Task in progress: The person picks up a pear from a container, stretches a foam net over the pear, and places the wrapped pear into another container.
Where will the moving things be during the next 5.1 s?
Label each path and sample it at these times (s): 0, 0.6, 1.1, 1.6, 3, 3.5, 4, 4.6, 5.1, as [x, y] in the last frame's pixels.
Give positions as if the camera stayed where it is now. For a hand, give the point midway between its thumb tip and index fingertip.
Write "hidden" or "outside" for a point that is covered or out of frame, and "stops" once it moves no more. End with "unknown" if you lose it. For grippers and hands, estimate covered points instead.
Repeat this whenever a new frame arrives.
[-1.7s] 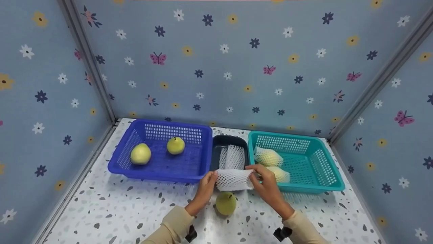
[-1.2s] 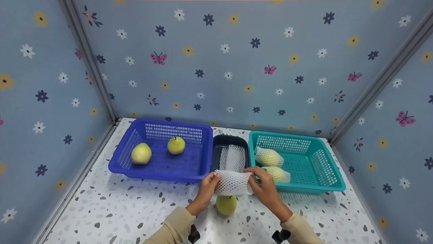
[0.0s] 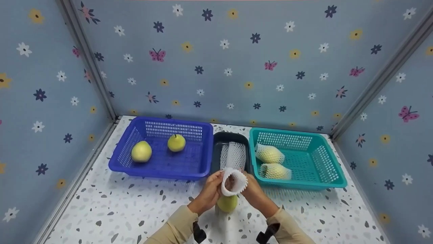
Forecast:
white foam net sleeve: [233, 182] [233, 182] [231, 191] [230, 196] [229, 201] [229, 201] [229, 202] [229, 200] [229, 198]
left hand: [223, 168] [220, 171] [217, 176] [215, 183] [213, 186] stops
right hand: [230, 168] [234, 169] [233, 180] [231, 184] [231, 188] [230, 188] [231, 187] [231, 182] [232, 183]

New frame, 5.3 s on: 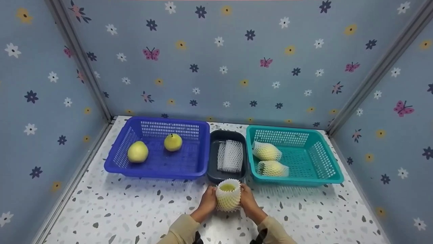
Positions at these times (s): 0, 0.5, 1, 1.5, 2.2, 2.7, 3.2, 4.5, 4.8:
yellow-green pear: [228, 197] [228, 195] [229, 194] [228, 194] [226, 193] [226, 191] [228, 186] [285, 144] [295, 147]
white foam net sleeve: [228, 196] [228, 195] [229, 194] [228, 194] [226, 193] [226, 191] [228, 186] [284, 142] [293, 145]
left hand: [211, 186] [212, 184] [215, 185] [216, 183] [217, 179] [216, 179] [216, 180] [188, 161] [187, 161]
right hand: [229, 182] [229, 179] [226, 179] [226, 180] [228, 181] [221, 186] [222, 181] [279, 142] [289, 145]

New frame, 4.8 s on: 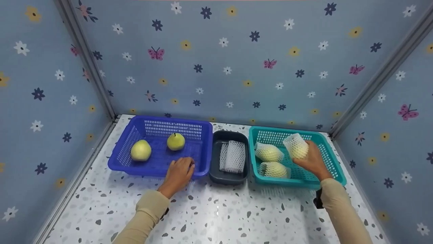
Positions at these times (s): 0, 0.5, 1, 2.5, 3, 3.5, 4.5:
yellow-green pear: [298, 148] [296, 158] [294, 163] [299, 168] stops
white foam net sleeve: [296, 147] [295, 156] [293, 161] [298, 166] stops
left hand: [190, 161] [189, 162] [188, 162] [189, 162] [189, 162] [188, 161] [145, 141]
right hand: [292, 147] [293, 156] [290, 163] [275, 153] [255, 165] [253, 171] [253, 171]

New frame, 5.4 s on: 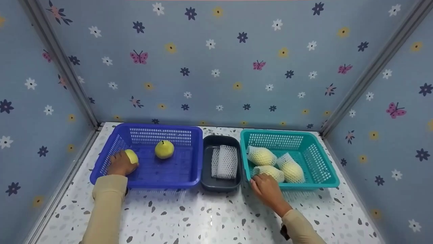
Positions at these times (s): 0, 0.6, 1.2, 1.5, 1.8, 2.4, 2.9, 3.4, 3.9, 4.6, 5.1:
yellow-green pear: [129, 159] [133, 161] [137, 156] [145, 154] [156, 152] [181, 156] [199, 166] [211, 178] [212, 180] [218, 185] [220, 188]
left hand: [125, 154] [127, 157] [132, 152] [140, 150] [152, 148] [177, 152] [195, 163] [207, 174] [208, 177] [213, 181] [217, 183]
right hand: [246, 178] [246, 177] [246, 177] [246, 177] [245, 177] [246, 178] [246, 177] [246, 178] [244, 174] [220, 177] [215, 181]

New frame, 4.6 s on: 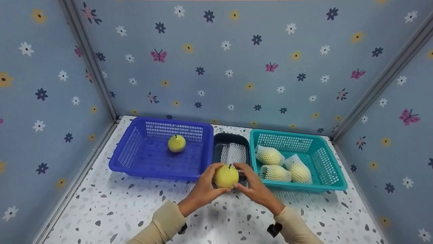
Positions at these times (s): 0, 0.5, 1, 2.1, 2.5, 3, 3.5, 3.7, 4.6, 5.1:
yellow-green pear: [227, 177] [229, 179] [229, 183] [227, 196] [226, 199] [225, 202] stops
left hand: [222, 173] [225, 175] [225, 180] [223, 192] [222, 196] [222, 199] stops
right hand: [229, 170] [224, 173] [225, 178] [223, 191] [222, 194] [221, 197] [221, 196] [223, 192] [223, 160] [224, 162]

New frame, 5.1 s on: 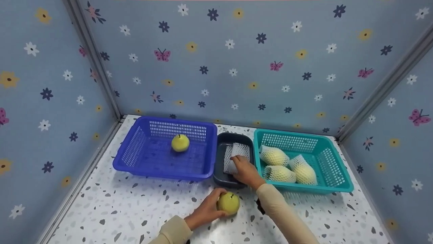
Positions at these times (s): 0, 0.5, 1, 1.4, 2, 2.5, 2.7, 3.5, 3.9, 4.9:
white foam net sleeve: [240, 155] [240, 155] [240, 154] [240, 153] [239, 152] [246, 158] [249, 162] [247, 169] [246, 170] [241, 170]
left hand: [224, 200] [223, 200] [223, 200] [224, 200] [223, 199] [223, 199] [223, 199] [224, 198] [221, 181] [223, 165]
right hand: [227, 162] [229, 161] [232, 154] [236, 148] [240, 141] [248, 147] [252, 151] [250, 156] [249, 156] [249, 160]

